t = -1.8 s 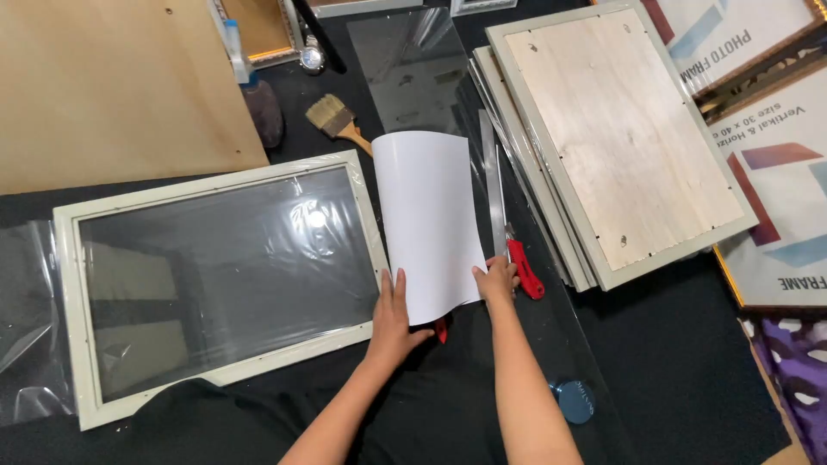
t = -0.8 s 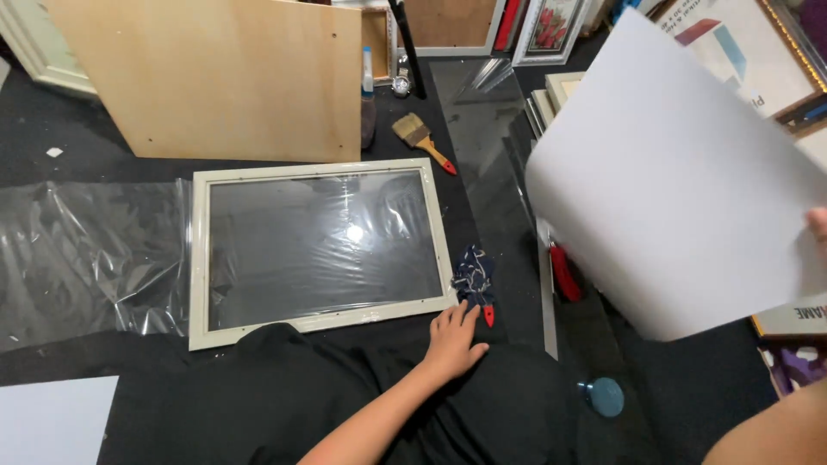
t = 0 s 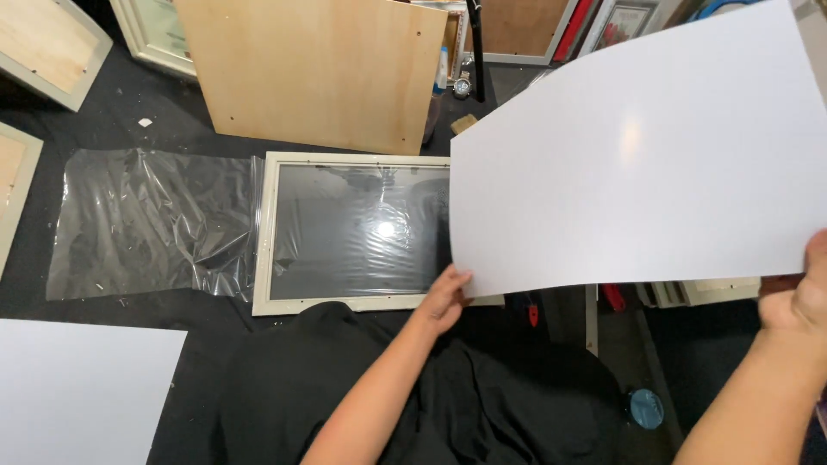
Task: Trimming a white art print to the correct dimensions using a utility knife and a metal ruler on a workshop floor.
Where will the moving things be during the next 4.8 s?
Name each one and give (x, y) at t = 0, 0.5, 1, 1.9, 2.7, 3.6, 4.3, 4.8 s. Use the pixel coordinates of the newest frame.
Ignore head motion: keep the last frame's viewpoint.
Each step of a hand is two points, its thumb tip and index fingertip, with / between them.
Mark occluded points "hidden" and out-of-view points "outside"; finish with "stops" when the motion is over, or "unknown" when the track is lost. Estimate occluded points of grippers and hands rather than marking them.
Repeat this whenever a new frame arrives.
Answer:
white art print: (633, 168) (405, 214) (384, 230) (378, 230) (377, 230) (375, 229) (384, 230) (392, 237)
left hand: (473, 273)/(472, 261) (296, 271)/(288, 260) (277, 283)/(261, 273) (267, 288)/(262, 274) (329, 261)/(321, 236) (393, 240)/(397, 208) (307, 257)/(277, 248) (297, 260)/(264, 251)
right hand: (821, 226)/(814, 219) (526, 252)/(533, 249) (495, 270)/(502, 269) (485, 283)/(491, 272) (484, 281)/(494, 266) (486, 278)/(492, 261) (489, 269)/(490, 262) (486, 247)/(498, 251)

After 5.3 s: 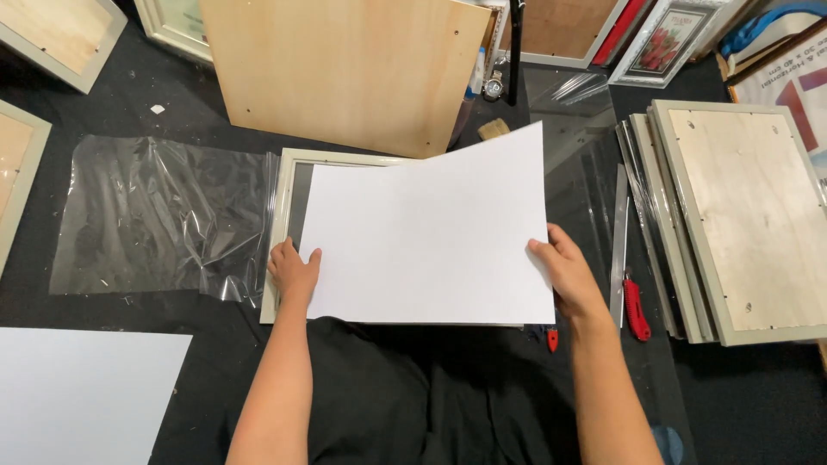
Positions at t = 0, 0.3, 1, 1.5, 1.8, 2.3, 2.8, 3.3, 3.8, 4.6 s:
white art print: (426, 239) (467, 194) (457, 283) (511, 283) (507, 237) (443, 277) (488, 226) (492, 249) (507, 246) (541, 223)
left hand: (317, 250)/(288, 241) (337, 217)/(364, 226) (440, 238)/(462, 250) (460, 255)/(461, 265) (484, 229)/(459, 226) (501, 246)/(505, 254) (528, 272)/(543, 242) (466, 258)/(445, 245) (502, 245)/(461, 229) (586, 245)/(601, 217)
right hand: (531, 244)/(526, 228) (598, 235)/(580, 200) (486, 279)/(486, 260) (538, 288)/(538, 276) (574, 296)/(573, 287) (522, 263)/(527, 255) (552, 257)/(560, 252) (540, 281)/(553, 276) (537, 283)/(545, 267) (567, 262)/(579, 252)

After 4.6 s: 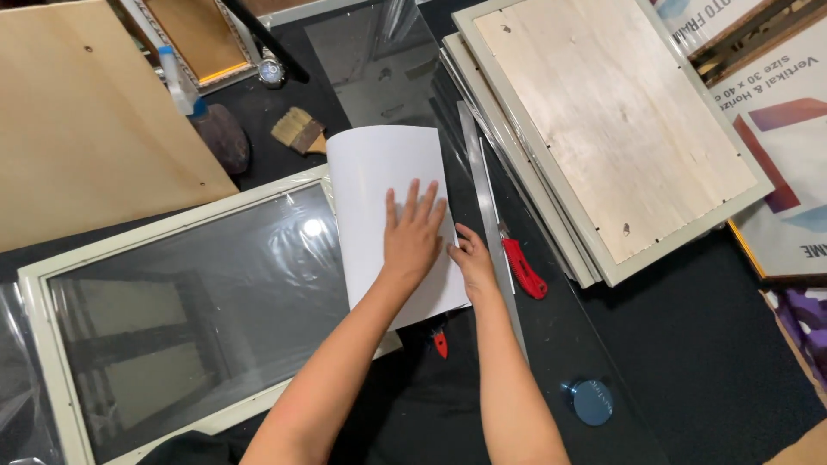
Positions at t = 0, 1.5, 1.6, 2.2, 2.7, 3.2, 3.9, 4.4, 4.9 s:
long metal ruler: (488, 225) (488, 225) (488, 225) (488, 225) (493, 233) (492, 237) (451, 232) stops
left hand: (440, 239)/(444, 199) (448, 267)/(443, 213) (449, 266)/(443, 213) (444, 268)/(444, 216) (446, 269)/(438, 215) (445, 269)/(438, 215) (430, 237)/(438, 216) (434, 231)/(442, 212) (433, 229)/(443, 204)
right hand: (449, 246)/(460, 225) (463, 251)/(456, 231) (462, 251)/(456, 231) (507, 268)/(517, 274) (500, 292)/(517, 291) (500, 291)/(512, 285) (466, 292)/(473, 282) (468, 321)/(482, 295) (464, 288)/(479, 261)

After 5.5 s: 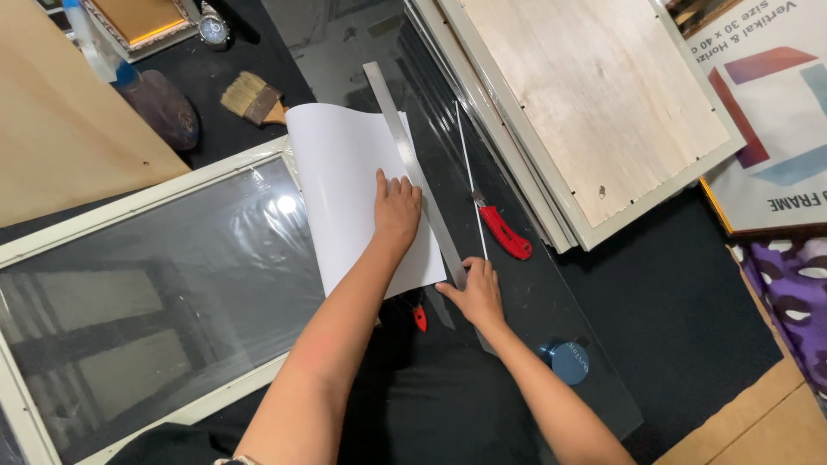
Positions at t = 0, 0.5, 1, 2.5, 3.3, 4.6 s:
left hand: (403, 212)/(412, 191) (406, 226)/(416, 200) (401, 222)/(413, 201) (409, 230)/(415, 185) (413, 239)/(413, 181) (416, 239)/(415, 175)
right hand: (439, 287)/(466, 266) (437, 286)/(461, 257) (440, 273)/(463, 255) (442, 282)/(453, 264) (441, 279)/(445, 251) (442, 278)/(447, 251)

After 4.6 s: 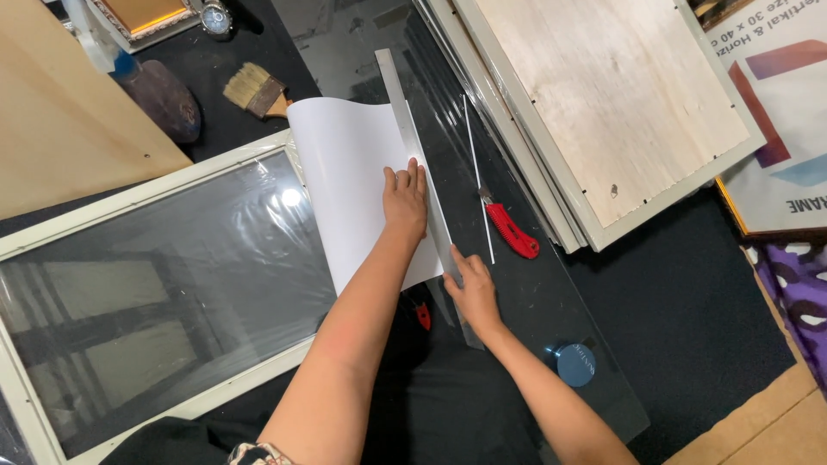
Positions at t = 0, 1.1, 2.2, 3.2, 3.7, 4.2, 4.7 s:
left hand: (421, 237)/(421, 172) (418, 236)/(420, 172) (420, 236)/(421, 172) (419, 236)/(420, 171) (433, 216)/(421, 170) stops
right hand: (447, 277)/(452, 249) (449, 286)/(462, 274) (449, 285)/(461, 273) (450, 285)/(462, 273) (450, 286)/(463, 274) (450, 286)/(462, 275) (502, 236)/(520, 215)

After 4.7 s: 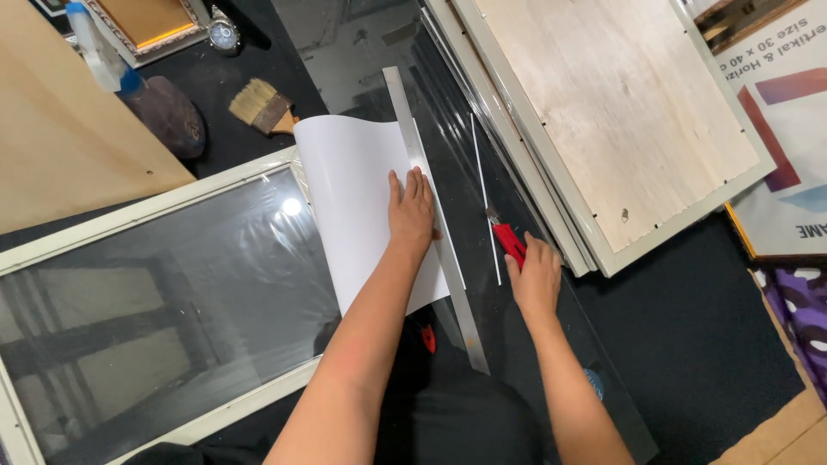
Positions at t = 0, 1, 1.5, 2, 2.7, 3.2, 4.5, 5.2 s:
red utility knife: (512, 245) (428, 142) (434, 138) (432, 159) (432, 157) (435, 142) (444, 196) (455, 231)
right hand: (509, 257)/(527, 236) (432, 156)/(433, 131) (438, 154)/(439, 129) (437, 178)/(438, 153) (437, 173)/(437, 148) (438, 157)/(438, 133) (449, 214)/(449, 190) (461, 251)/(461, 227)

